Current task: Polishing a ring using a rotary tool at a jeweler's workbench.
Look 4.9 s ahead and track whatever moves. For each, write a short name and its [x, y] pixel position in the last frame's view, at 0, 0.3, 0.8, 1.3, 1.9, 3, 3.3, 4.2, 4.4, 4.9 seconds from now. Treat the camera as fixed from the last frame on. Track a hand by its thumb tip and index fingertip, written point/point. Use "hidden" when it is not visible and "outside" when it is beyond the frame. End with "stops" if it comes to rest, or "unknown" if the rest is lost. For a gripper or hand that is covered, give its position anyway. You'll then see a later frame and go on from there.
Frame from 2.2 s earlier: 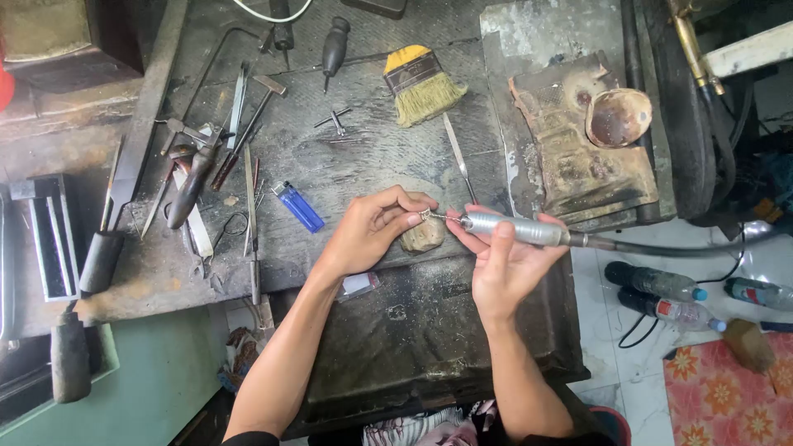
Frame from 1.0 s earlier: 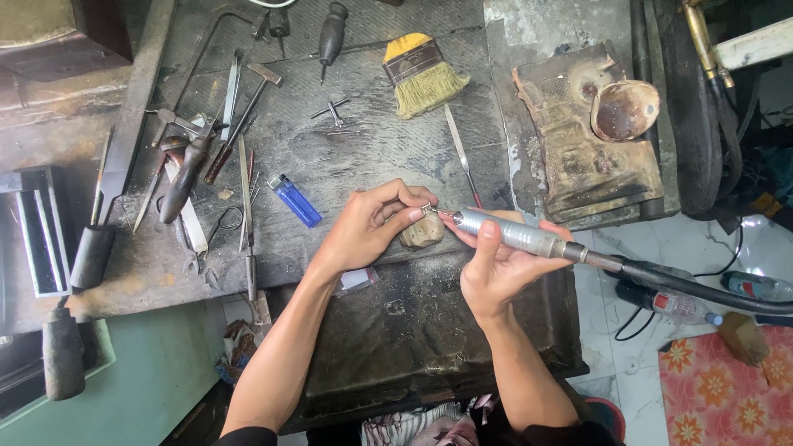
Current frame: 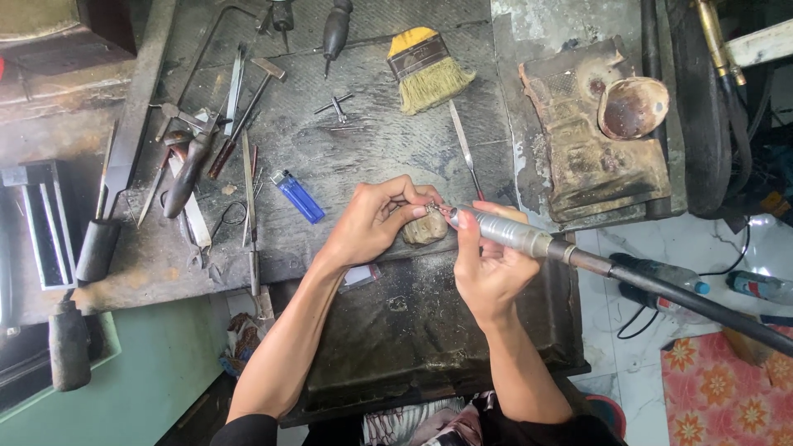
right hand: [465, 218]/[479, 209] [461, 218]/[476, 210] [461, 216]/[473, 208] [454, 218]/[474, 207] [465, 216]/[471, 204] [500, 225]/[529, 218] [496, 227]/[524, 221] [474, 230]/[500, 220] [473, 228]/[500, 218] [465, 228]/[492, 219]

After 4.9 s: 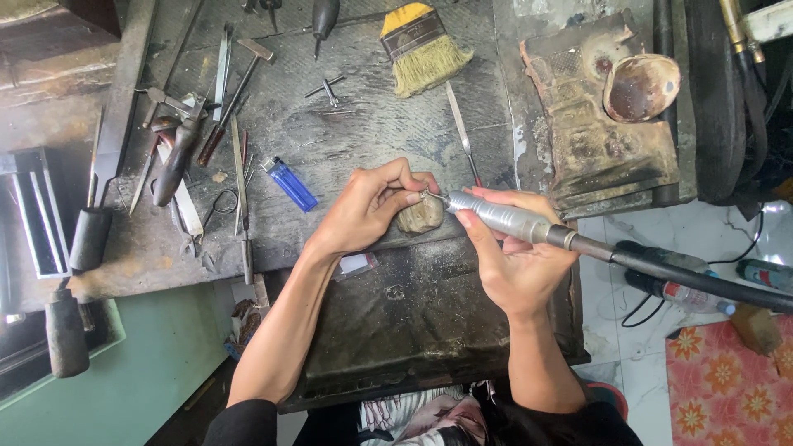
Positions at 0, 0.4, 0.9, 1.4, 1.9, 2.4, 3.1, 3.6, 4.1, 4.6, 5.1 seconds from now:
silver rotary tool handpiece with flexible shaft: [501, 217] [499, 216] [503, 215] [512, 210] [508, 207] [509, 211] [498, 211] [498, 211] [500, 211] [516, 209] [544, 201]
right hand: [462, 212]/[490, 202] [457, 213]/[484, 201] [460, 209]/[484, 201] [474, 204]/[497, 191] [474, 202]/[496, 189] [469, 204]/[495, 191] [449, 203]/[474, 195] [449, 202]/[472, 191] [447, 202]/[469, 190] [468, 196]/[487, 185] [527, 193]/[554, 180]

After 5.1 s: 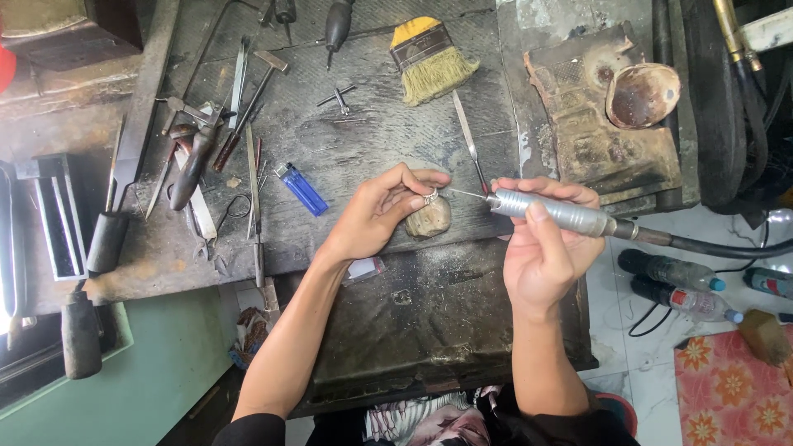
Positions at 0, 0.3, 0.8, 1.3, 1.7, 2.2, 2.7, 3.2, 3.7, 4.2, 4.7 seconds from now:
small silver ring: [431, 196] [425, 186] [420, 183] [423, 187] [420, 191] [420, 192] [429, 196] stops
silver rotary tool handpiece with flexible shaft: [550, 212] [552, 213] [550, 211] [547, 210] [546, 209] [543, 208] [538, 197] [519, 180] [520, 181] [512, 192] [509, 193]
left hand: [423, 199]/[429, 195] [415, 186]/[423, 175] [421, 195]/[417, 163] [423, 197]/[415, 168] [430, 203]/[413, 172] [432, 203]/[412, 171] [430, 206]/[422, 198] [422, 205]/[422, 201] [420, 205]/[418, 203] stops
right hand: [534, 204]/[559, 192] [539, 204]/[568, 198] [538, 202]/[570, 194] [537, 200]/[570, 195] [534, 199]/[568, 192] [531, 199]/[563, 192] [530, 170]/[565, 177] [545, 139]/[524, 165] [537, 137]/[525, 166] [514, 152]/[502, 181] [490, 163]/[494, 191]

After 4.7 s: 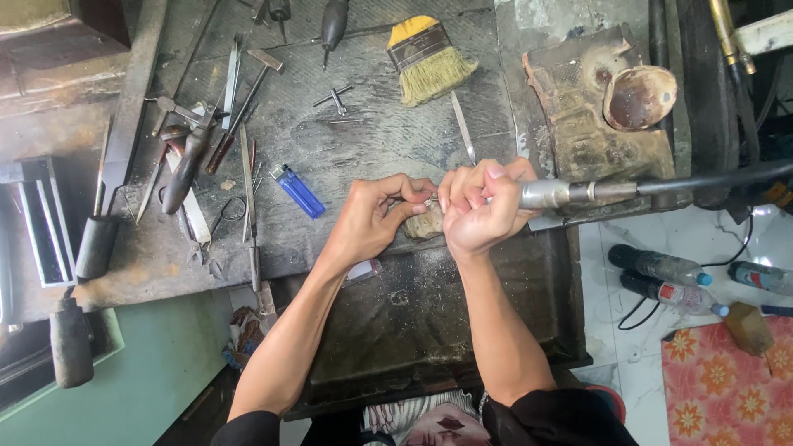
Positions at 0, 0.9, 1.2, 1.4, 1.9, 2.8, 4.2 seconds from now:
small silver ring: [429, 203] [428, 202] [429, 200] [429, 201] [429, 198] [407, 177] [428, 192]
silver rotary tool handpiece with flexible shaft: [513, 196] [507, 199] [508, 198] [512, 196] [559, 209] [553, 207] [547, 207]
left hand: [423, 205]/[419, 209] [423, 205]/[419, 207] [422, 204]/[418, 206] [422, 203]/[419, 202] [421, 202]/[424, 199] [397, 180]/[407, 161] [424, 210]/[422, 197]
right hand: [494, 165]/[497, 194] [485, 171]/[490, 197] [486, 168]/[491, 195] [493, 166]/[492, 194] [579, 167]/[550, 189] [574, 171]/[558, 197] [569, 174]/[550, 196]

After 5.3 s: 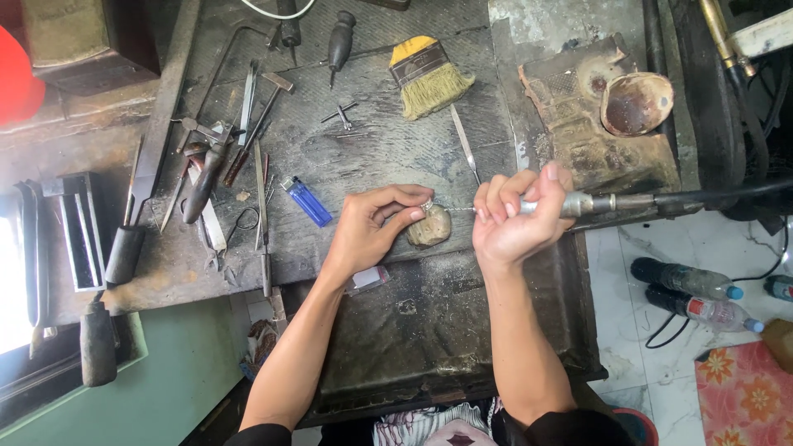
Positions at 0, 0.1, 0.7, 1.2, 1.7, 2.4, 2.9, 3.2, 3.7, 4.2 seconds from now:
silver rotary tool handpiece with flexible shaft: [538, 207] [530, 204] [513, 210] [511, 210] [510, 209] [508, 212] [498, 211] stops
right hand: [560, 168]/[542, 196] [551, 163]/[536, 195] [526, 168]/[497, 219] [524, 168]/[495, 219] [521, 168]/[493, 219] [522, 168]/[495, 217] [497, 167]/[486, 201] [483, 169]/[483, 205] stops

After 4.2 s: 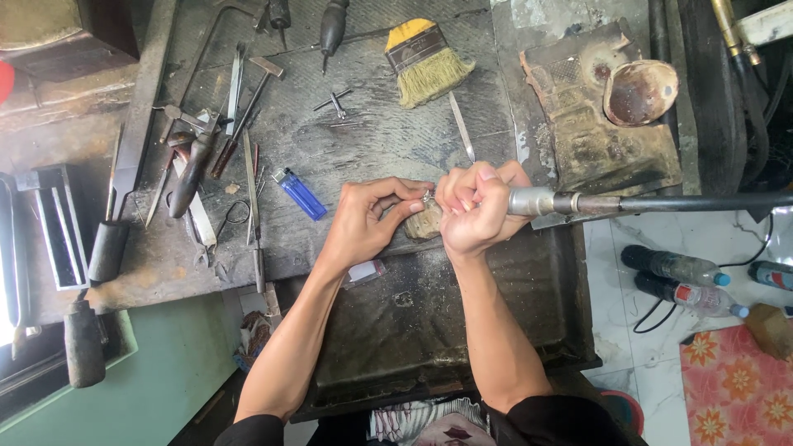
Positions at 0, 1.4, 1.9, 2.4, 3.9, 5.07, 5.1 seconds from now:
silver rotary tool handpiece with flexible shaft: [501, 201] [505, 206] [500, 201] [497, 203] [492, 193] [535, 207] [531, 206]
right hand: [485, 166]/[487, 198] [492, 172]/[494, 205] [482, 169]/[486, 199] [476, 171]/[480, 203] [471, 163]/[478, 194] [569, 166]/[525, 203] [566, 167]/[524, 203]

